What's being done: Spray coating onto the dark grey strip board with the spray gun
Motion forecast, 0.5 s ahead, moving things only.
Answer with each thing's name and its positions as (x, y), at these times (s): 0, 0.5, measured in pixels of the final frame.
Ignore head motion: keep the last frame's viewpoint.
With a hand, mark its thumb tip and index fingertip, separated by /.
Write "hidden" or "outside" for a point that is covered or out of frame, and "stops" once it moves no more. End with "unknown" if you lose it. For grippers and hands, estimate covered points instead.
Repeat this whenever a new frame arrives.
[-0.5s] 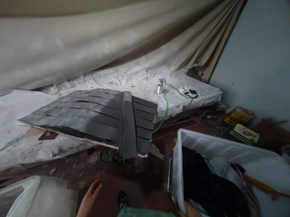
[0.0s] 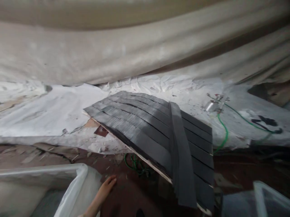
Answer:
left hand: (118, 179)/(117, 177) (115, 148)/(116, 148)

